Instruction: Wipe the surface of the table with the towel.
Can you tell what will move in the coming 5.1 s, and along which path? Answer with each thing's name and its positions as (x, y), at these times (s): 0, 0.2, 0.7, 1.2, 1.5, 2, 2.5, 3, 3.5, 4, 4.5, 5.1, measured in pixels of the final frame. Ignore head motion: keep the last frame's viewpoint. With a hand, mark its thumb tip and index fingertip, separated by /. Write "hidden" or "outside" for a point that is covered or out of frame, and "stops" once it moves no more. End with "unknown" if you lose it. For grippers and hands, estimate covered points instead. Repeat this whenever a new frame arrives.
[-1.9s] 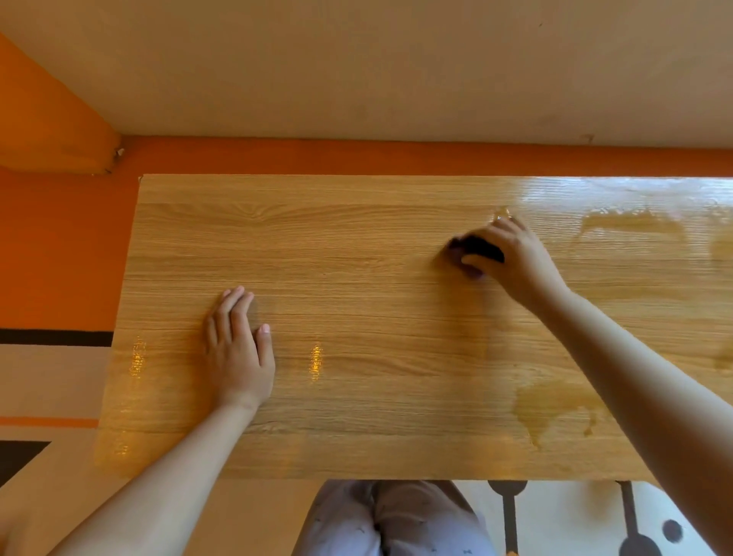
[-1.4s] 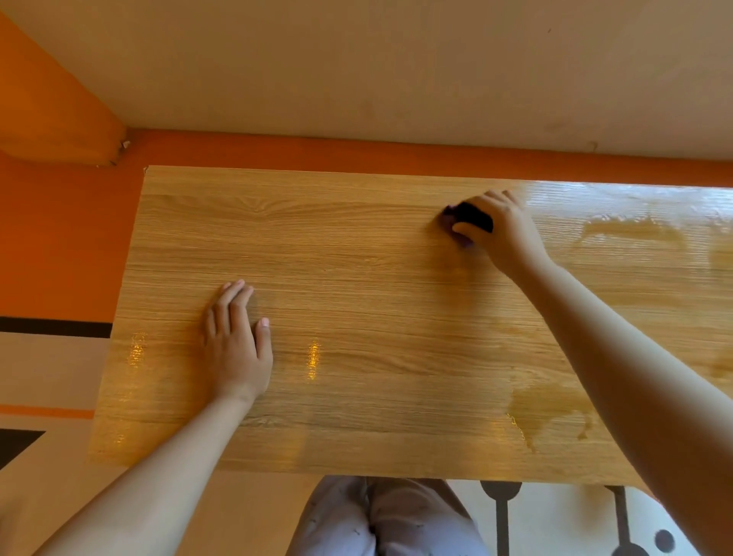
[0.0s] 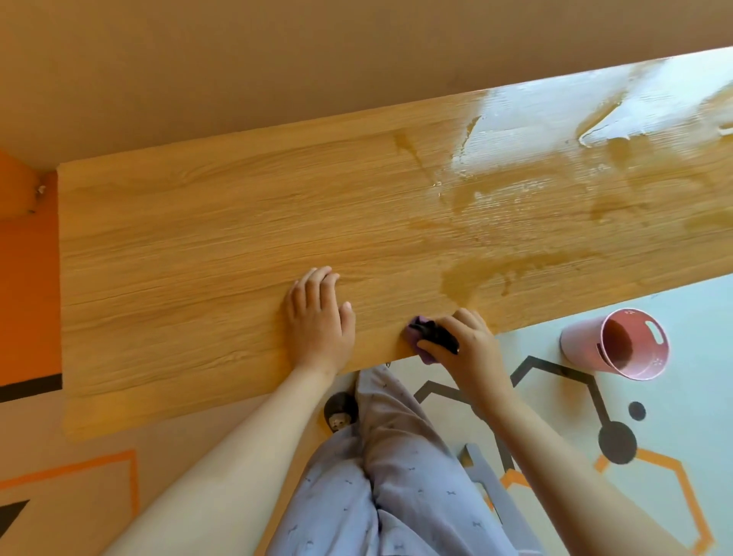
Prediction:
purple and black towel: (429, 337) (522, 312) (403, 320) (560, 279) (492, 292) (514, 250) (476, 261) (555, 222) (401, 232) (516, 187) (438, 173) (393, 160)
left hand: (343, 305)/(334, 280) (342, 304)/(332, 280) (343, 305)/(332, 280) (343, 304)/(332, 281) (345, 305)/(331, 283) (345, 307)/(332, 283) (346, 307)/(333, 284) (345, 305)/(334, 282) (344, 304)/(334, 281) (345, 301)/(335, 280) (362, 203)/(348, 189) (362, 205)/(347, 190)
right hand: (423, 345)/(431, 331) (513, 314)/(523, 304) (394, 324)/(407, 317) (547, 277)/(563, 272) (482, 300)/(497, 291) (503, 253)/(518, 251) (465, 271)/(486, 263) (545, 227)/(569, 229) (395, 241)/(411, 230) (508, 192)/(526, 191) (432, 180)/(447, 173) (387, 166)/(401, 159)

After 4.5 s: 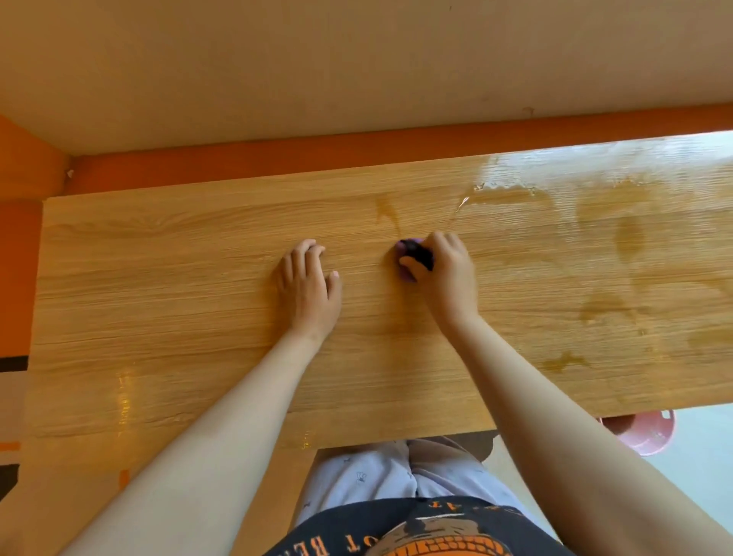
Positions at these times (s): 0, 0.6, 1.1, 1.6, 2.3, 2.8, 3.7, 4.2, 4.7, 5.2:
purple and black towel: (413, 256) (368, 235) (512, 206) (361, 200) (424, 179) (451, 159) (522, 205) (537, 196) (565, 257) (577, 289)
left hand: (332, 274)/(321, 256) (331, 277)/(321, 255) (332, 274)/(321, 256) (332, 276)/(321, 256) (332, 275)/(322, 257) (333, 273)/(321, 257) (334, 274)/(321, 256) (334, 272)/(321, 254) (336, 272)/(321, 256) (450, 358)/(443, 329)
right hand: (406, 262)/(423, 256) (361, 241)/(377, 234) (501, 206)/(521, 212) (354, 204)/(370, 198) (415, 183)/(431, 181) (444, 162)/(460, 160) (522, 217)/(519, 196) (536, 204)/(534, 186) (564, 268)/(560, 249) (576, 298)/(572, 278)

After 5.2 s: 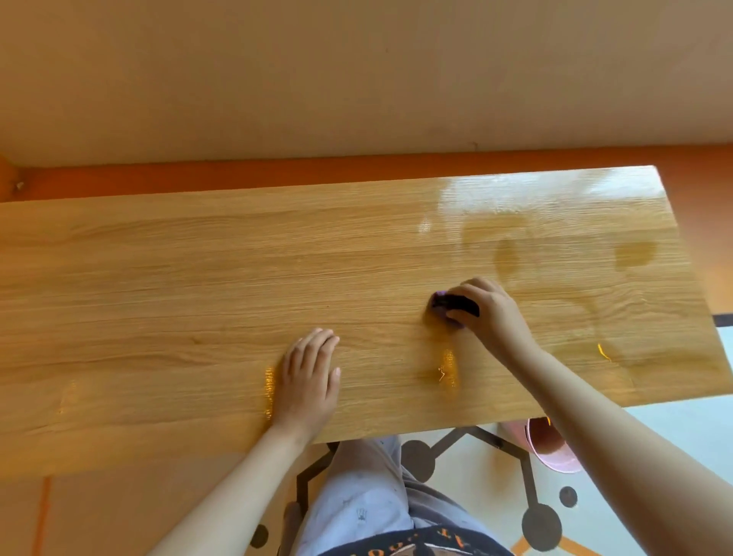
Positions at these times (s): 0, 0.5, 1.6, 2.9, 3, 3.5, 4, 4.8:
purple and black towel: (454, 305) (397, 411) (546, 398) (449, 365) (432, 355) (598, 354) (458, 312) (436, 306)
right hand: (452, 314)/(450, 295) (394, 424)/(391, 399) (536, 402)/(550, 402) (440, 375)/(458, 371) (425, 365)/(441, 355) (588, 354)/(605, 362) (452, 318)/(466, 314) (428, 311)/(441, 303)

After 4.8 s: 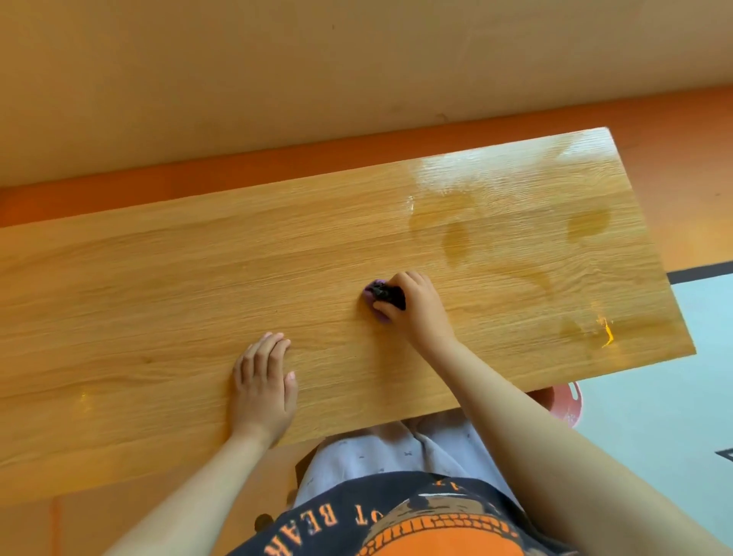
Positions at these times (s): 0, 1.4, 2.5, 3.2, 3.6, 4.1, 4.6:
purple and black towel: (385, 297) (517, 226) (429, 210) (487, 163) (391, 179) (554, 139) (454, 192)
left hand: (289, 373)/(284, 344) (361, 294)/(345, 275) stops
right hand: (376, 303)/(390, 293) (509, 229)/(526, 229) (421, 217)/(433, 211) (479, 162)/(494, 163) (387, 183)/(398, 176) (548, 136)/(562, 136) (448, 194)/(456, 184)

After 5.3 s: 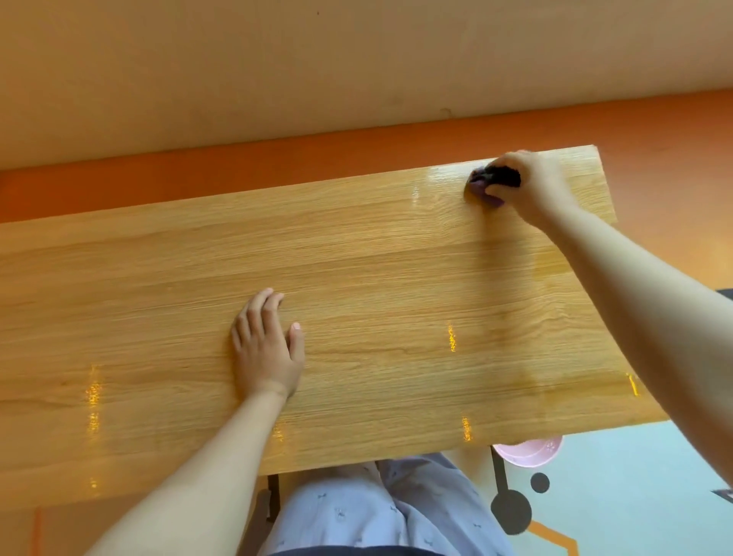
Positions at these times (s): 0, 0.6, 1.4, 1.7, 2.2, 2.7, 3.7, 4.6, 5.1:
purple and black towel: (491, 181) (496, 301) (517, 429) (511, 348) (489, 404) (588, 406) (528, 403) (507, 338) (613, 310)
left hand: (292, 326)/(278, 301) (293, 326)/(279, 300) (295, 325)/(280, 299) (324, 343)/(312, 310) (407, 406)/(400, 365) stops
right hand: (492, 189)/(492, 168) (500, 317)/(491, 293) (511, 445)/(511, 418) (510, 357)/(517, 336) (479, 411)/(490, 393) (578, 407)/(593, 400) (519, 412)/(533, 406) (500, 344)/(516, 334) (607, 310)/(628, 311)

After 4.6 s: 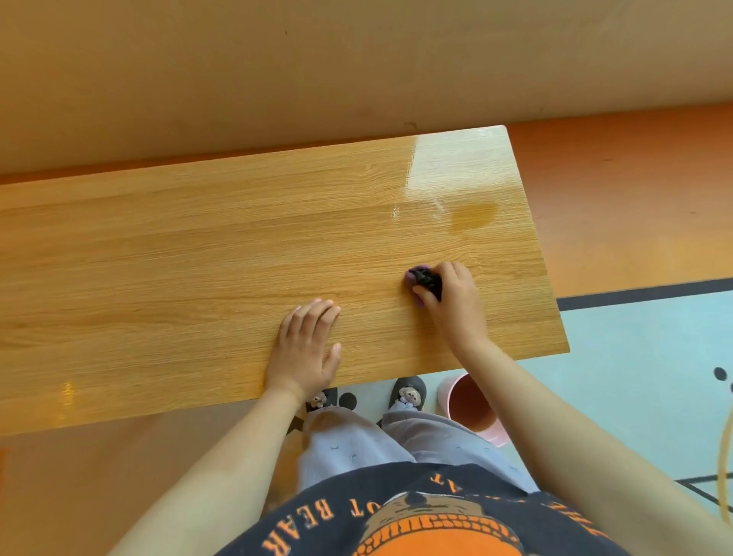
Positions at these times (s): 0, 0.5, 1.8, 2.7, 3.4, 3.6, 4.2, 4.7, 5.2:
purple and black towel: (424, 281) (517, 258) (450, 225) (459, 204) (368, 212) (429, 188) (435, 160) (486, 135) (506, 126)
right hand: (417, 286)/(431, 278) (511, 258)/(529, 259) (442, 226)/(451, 220) (452, 209)/(459, 202) (365, 218)/(367, 202) (422, 194)/(426, 182) (427, 161)/(438, 157) (479, 139)/(488, 132) (499, 122)/(513, 121)

